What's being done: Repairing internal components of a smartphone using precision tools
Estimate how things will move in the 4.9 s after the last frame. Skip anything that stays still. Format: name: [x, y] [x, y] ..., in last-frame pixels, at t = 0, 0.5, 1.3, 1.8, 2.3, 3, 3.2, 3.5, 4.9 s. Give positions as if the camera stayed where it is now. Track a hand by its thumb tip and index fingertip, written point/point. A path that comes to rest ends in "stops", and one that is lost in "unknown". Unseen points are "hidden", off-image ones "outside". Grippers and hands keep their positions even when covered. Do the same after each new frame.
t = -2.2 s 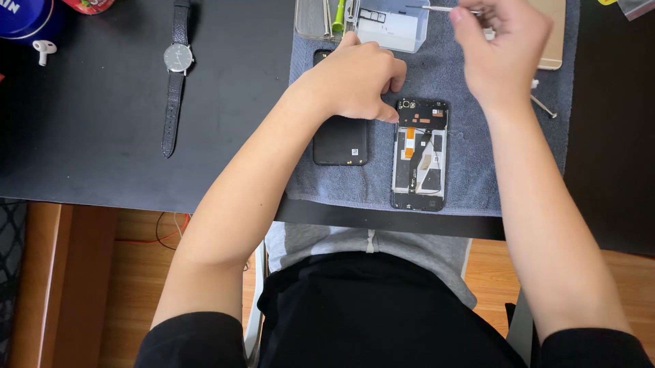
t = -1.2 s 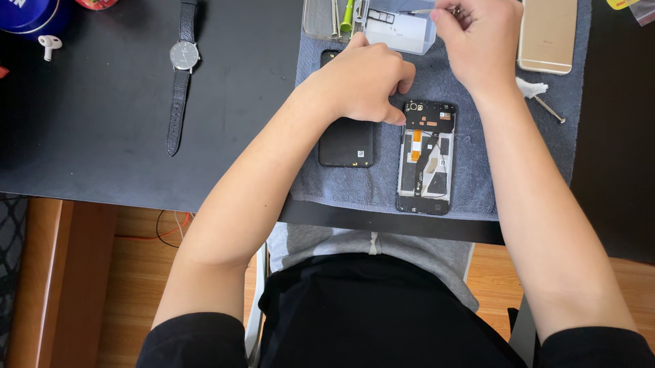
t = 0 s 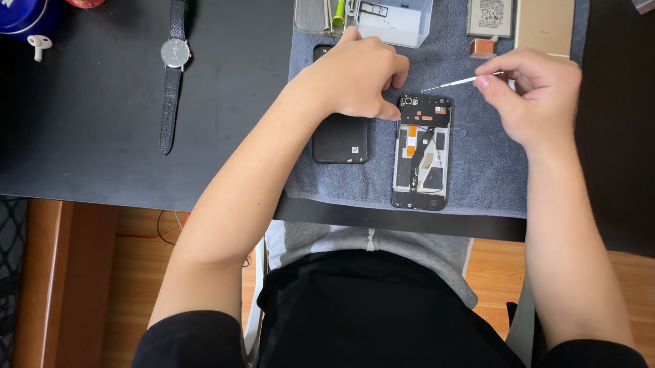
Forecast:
small silver precision screwdriver: [465, 81] [464, 84] [463, 86] [468, 75] [469, 75] [458, 81] [457, 81] [451, 77] [439, 74]
right hand: [479, 74]/[481, 75] [479, 77]/[480, 79] [478, 80]/[478, 82] [481, 70]/[486, 69] [476, 60]/[483, 68] [464, 66]/[470, 74] [463, 66]/[468, 74] [451, 61]/[459, 43] [446, 67]/[459, 50]

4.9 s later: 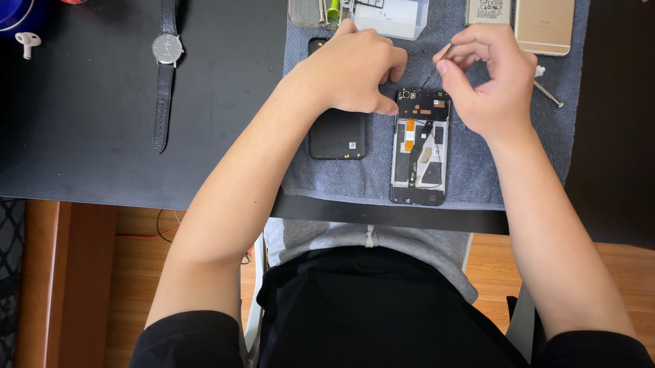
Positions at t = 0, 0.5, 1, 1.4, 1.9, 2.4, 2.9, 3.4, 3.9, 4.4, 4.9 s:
small silver precision screwdriver: [437, 66] [437, 67] [437, 67] [437, 68] [437, 68] [436, 68] [438, 68] [472, 33] outside hidden hidden
right hand: [444, 60]/[457, 42] [438, 60]/[458, 44] [442, 59]/[458, 44] [440, 60]/[460, 44] [443, 59]/[459, 45] [440, 59]/[460, 46] [443, 57]/[462, 43] [479, 20]/[502, 6] outside outside unknown

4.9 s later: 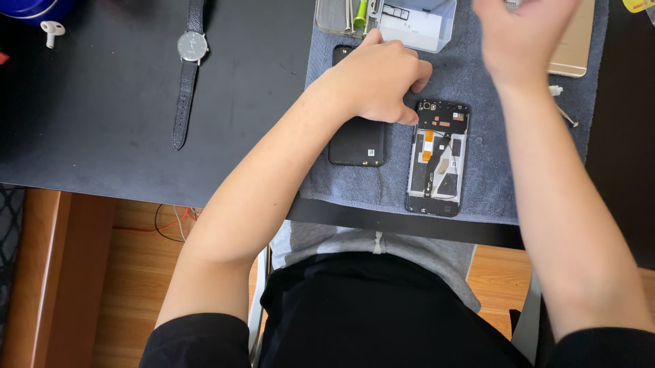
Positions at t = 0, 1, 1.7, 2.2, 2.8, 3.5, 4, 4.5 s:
small silver precision screwdriver: hidden [463, 106] [461, 112] [466, 116] [464, 129] [465, 128] [466, 127] [458, 135]

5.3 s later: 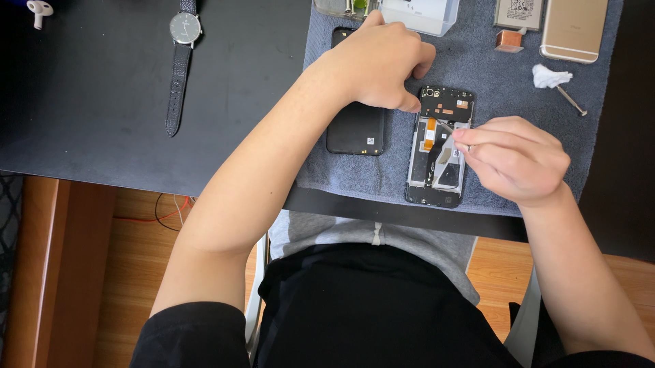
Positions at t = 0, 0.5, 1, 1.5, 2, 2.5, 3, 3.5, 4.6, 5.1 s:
small silver precision screwdriver: [450, 131] [453, 132] [443, 97] stops
right hand: [457, 141]/[471, 149] [458, 135]/[475, 152] [452, 85]/[459, 87] [447, 89]/[470, 74] [447, 89]/[468, 75] [449, 90]/[468, 78] stops

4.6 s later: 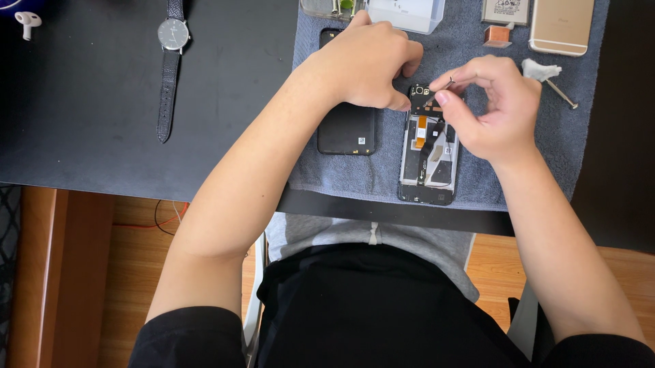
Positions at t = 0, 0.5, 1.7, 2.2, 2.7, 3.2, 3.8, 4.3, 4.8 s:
small silver precision screwdriver: [438, 93] [437, 92] [469, 14] hidden hidden hidden [506, 88] [500, 93] [499, 94]
right hand: [440, 88]/[457, 79] [438, 88]/[457, 80] [484, 2]/outside unknown

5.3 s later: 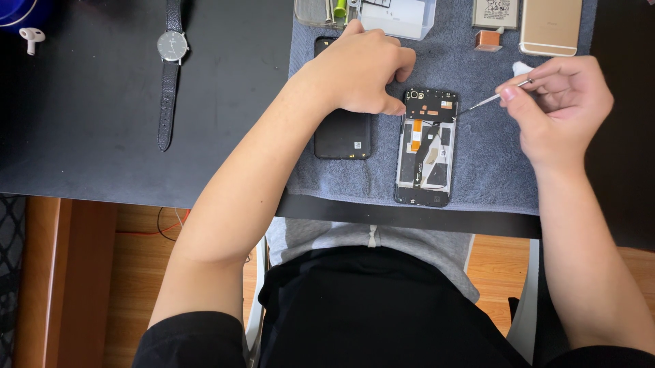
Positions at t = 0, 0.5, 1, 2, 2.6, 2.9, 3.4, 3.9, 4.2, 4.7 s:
small silver precision screwdriver: [495, 97] [496, 102] [498, 101] [478, 103] stops
right hand: [504, 83]/[538, 77] [509, 91]/[540, 86] [508, 90]/[538, 85] [483, 91]/[503, 87] [483, 96]/[507, 87] stops

